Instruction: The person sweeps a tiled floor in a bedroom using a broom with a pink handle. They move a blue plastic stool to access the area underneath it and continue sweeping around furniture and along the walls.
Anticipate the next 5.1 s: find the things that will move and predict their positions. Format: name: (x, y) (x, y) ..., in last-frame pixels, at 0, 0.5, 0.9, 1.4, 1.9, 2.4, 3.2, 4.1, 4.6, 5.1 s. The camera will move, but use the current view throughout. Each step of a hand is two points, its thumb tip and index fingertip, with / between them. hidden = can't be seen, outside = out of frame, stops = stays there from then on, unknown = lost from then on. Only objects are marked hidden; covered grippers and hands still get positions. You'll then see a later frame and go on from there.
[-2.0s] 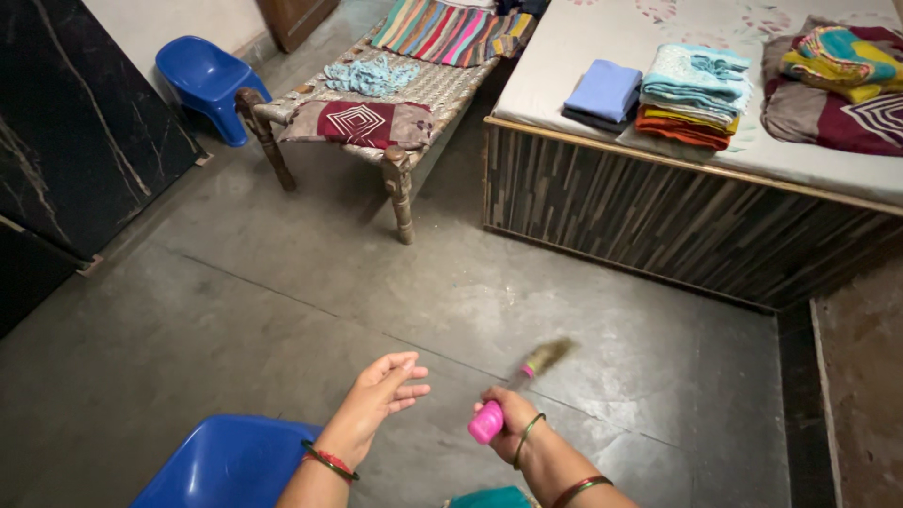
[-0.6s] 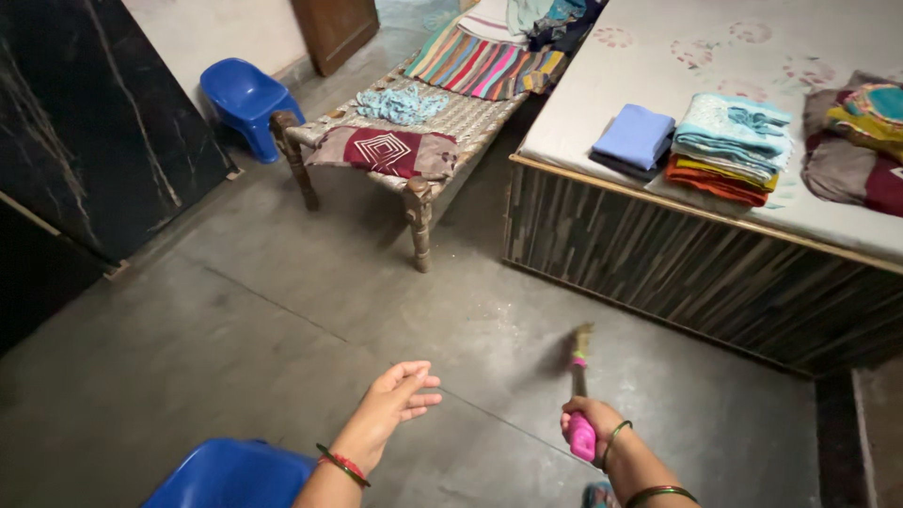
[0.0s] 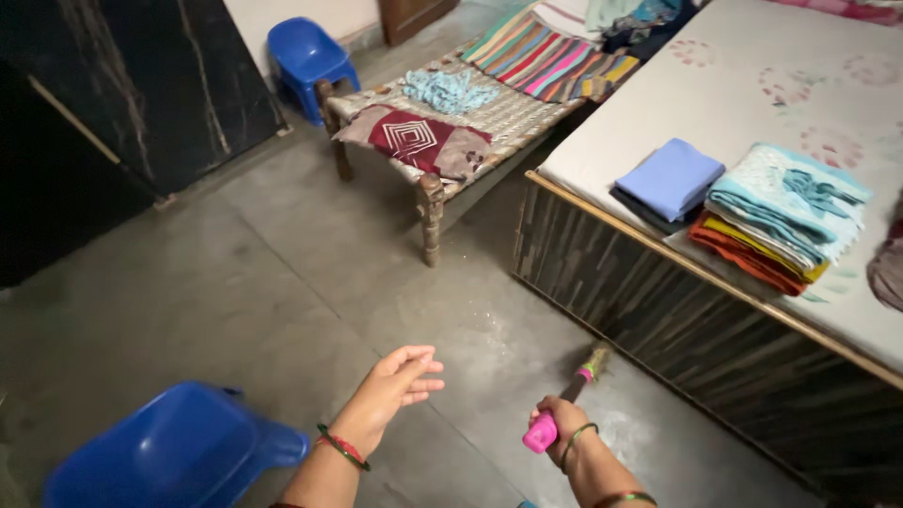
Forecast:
broom with pink handle: (574, 388) (542, 328) (542, 333) (548, 364) (595, 483) (615, 342) (591, 324) (497, 293) (361, 336) (458, 293)
left hand: (421, 357)/(433, 353) (434, 364)/(438, 360) (422, 370)/(430, 365) (406, 436)/(415, 420) (406, 442)/(416, 425) (486, 362)/(488, 354) (457, 358)/(454, 350) (297, 286)/(311, 285) (244, 298)/(262, 300) (288, 290)/(302, 293)
right hand: (538, 404)/(542, 407) (535, 360)/(539, 357) (537, 363)/(540, 363) (611, 397)/(611, 391) (652, 467)/(653, 442) (667, 369)/(666, 343) (642, 343)/(637, 323) (546, 313)/(542, 298) (409, 339)/(407, 335) (483, 315)/(487, 315)

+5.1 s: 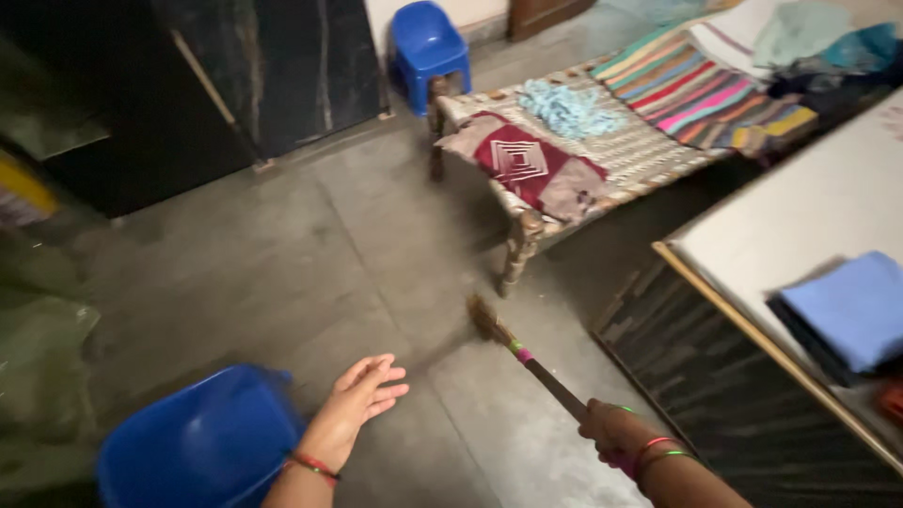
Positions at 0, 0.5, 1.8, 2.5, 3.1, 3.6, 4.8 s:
broom with pink handle: (553, 387) (625, 406) (711, 415) (869, 466) (847, 425) (841, 446) (778, 379)
left hand: (381, 364)/(393, 362) (500, 337)/(506, 335) (619, 346)/(616, 343) (688, 372)/(680, 370) (687, 371)/(678, 368) (690, 374)/(681, 371) (658, 366)/(647, 363)
right hand: (579, 426)/(582, 425) (681, 474)/(681, 448) (779, 463)/(778, 450) outside outside outside (861, 409)/(833, 390)

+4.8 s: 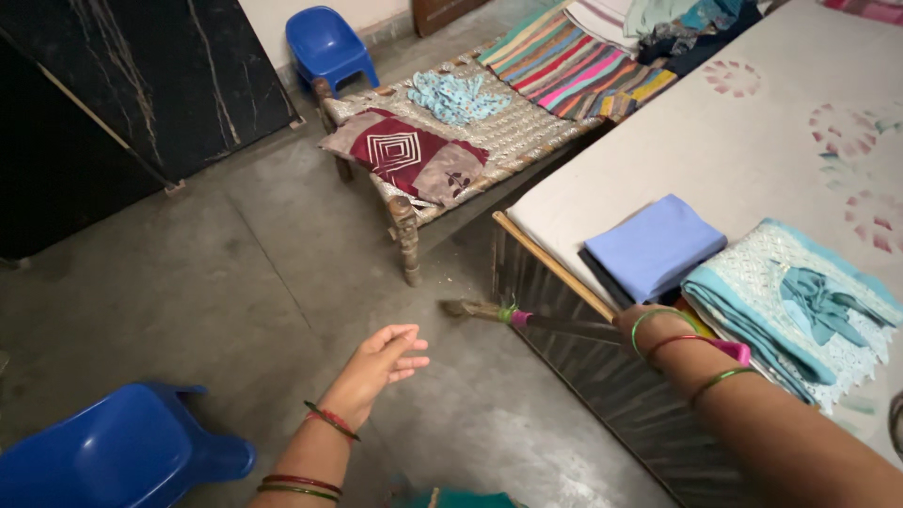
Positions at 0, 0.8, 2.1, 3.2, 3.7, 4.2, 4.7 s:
broom with pink handle: (571, 327) (511, 308) (482, 283) (428, 284) (308, 247) (295, 285) (283, 265)
left hand: (407, 333)/(418, 331) (345, 271)/(363, 272) (319, 232)/(337, 235) (248, 208)/(271, 214) (201, 211)/(225, 220) (169, 208)/(195, 218) (171, 204)/(198, 213)
right hand: (632, 345)/(619, 330) (561, 329)/(566, 326) (516, 295)/(521, 295) (430, 335)/(452, 326) (284, 248)/(286, 259) (280, 258)/(279, 266) (256, 270)/(265, 279)

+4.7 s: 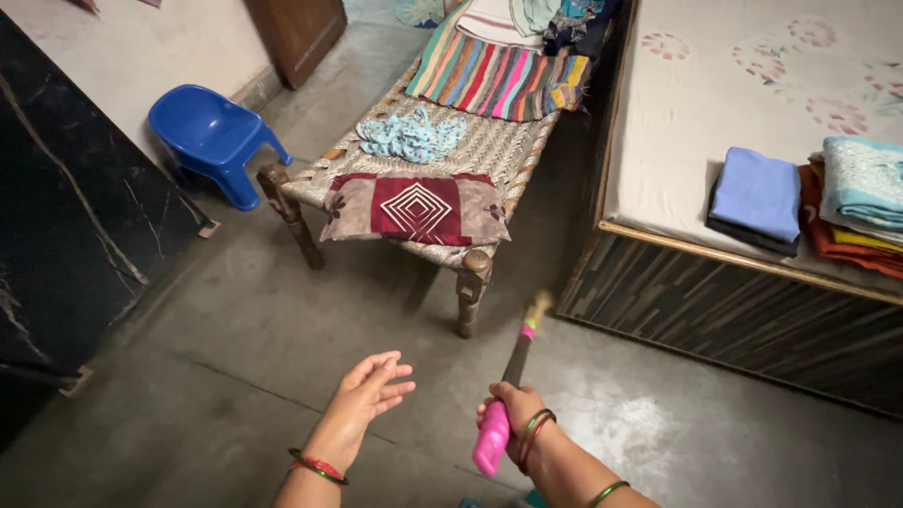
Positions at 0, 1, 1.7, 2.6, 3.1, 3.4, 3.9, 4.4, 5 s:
broom with pink handle: (516, 363) (536, 365) (545, 330) (582, 200) (590, 142) (607, 139) (596, 161) (585, 201) (552, 236)
left hand: (387, 362)/(400, 358) (402, 358)/(413, 357) (414, 340)/(423, 338) (472, 175)/(477, 178) (520, 87)/(524, 94) (547, 72)/(550, 78) (555, 75)/(555, 82) (501, 114)/(507, 123) (507, 156)/(512, 162)
right hand: (493, 384)/(497, 389) (518, 374)/(519, 384) (533, 339)/(535, 347) (576, 184)/(577, 191) (593, 134)/(591, 144) (608, 130)/(604, 138) (603, 154)/(597, 158) (587, 217)/(588, 222) (565, 266)/(572, 258)

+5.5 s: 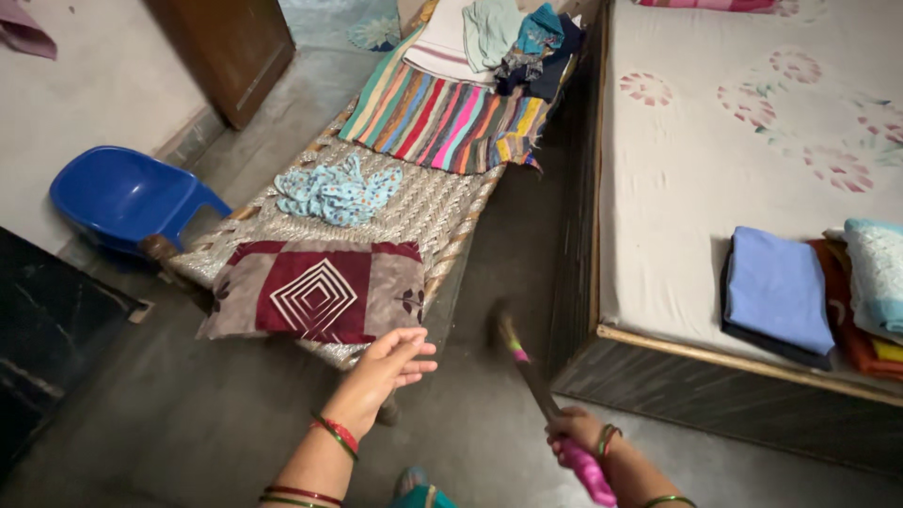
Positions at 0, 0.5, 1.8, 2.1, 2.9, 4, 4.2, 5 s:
broom with pink handle: (542, 395) (495, 436) (499, 403) (527, 415) (549, 375) (533, 325) (554, 322) (563, 298)
left hand: (414, 340)/(426, 336) (363, 359)/(381, 356) (331, 360)/(350, 359) (351, 340)/(369, 340) (412, 323)/(422, 319) (415, 331)/(421, 327) (419, 319)/(426, 316) (406, 266)/(417, 266)
right hand: (548, 427)/(551, 426) (482, 474)/(491, 472) (568, 442)/(555, 416) (623, 434)/(597, 419) (618, 370)/(604, 365) (579, 338)/(569, 331) (616, 326)/(597, 323) (617, 299)/(610, 299)

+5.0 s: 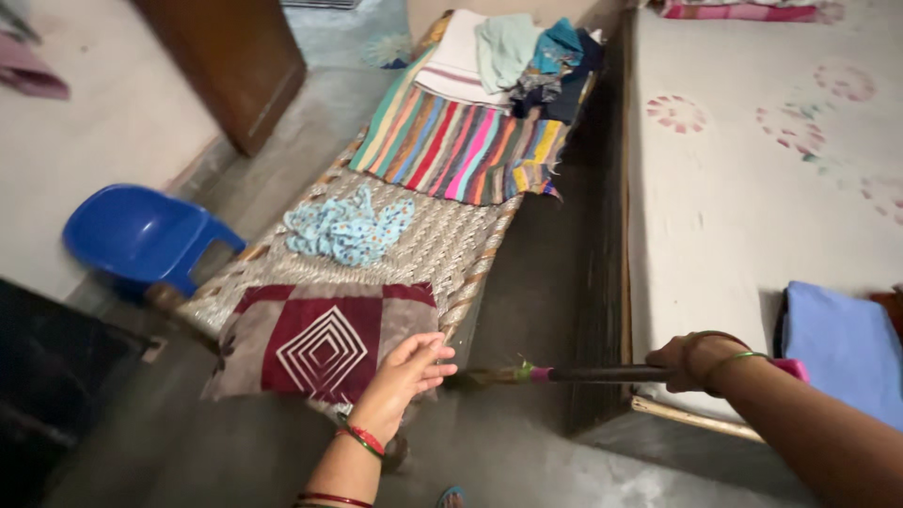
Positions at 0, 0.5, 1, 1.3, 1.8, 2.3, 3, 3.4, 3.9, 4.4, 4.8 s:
broom with pink handle: (607, 374) (588, 351) (586, 357) (598, 378) (557, 391) (532, 365) (546, 331) (579, 284) (578, 249) (590, 228) (599, 238)
left hand: (431, 345)/(443, 341) (416, 303)/(430, 306) (416, 295)/(430, 299) (420, 298)/(435, 301) (433, 304)/(446, 306) (429, 291)/(440, 296) (422, 253)/(433, 257) (469, 216)/(477, 222) (510, 182)/(514, 190) (524, 145)/(527, 154) (533, 111)/(537, 121)
right hand: (672, 383)/(662, 378) (662, 374)/(647, 364) (637, 401)/(633, 384) (615, 433)/(617, 430) (585, 445)/(589, 423) (549, 400)/(553, 396) (553, 356)/(561, 346) (578, 319)/(593, 311) (592, 280)/(595, 272) (604, 254)/(604, 249) (608, 261)/(613, 255)

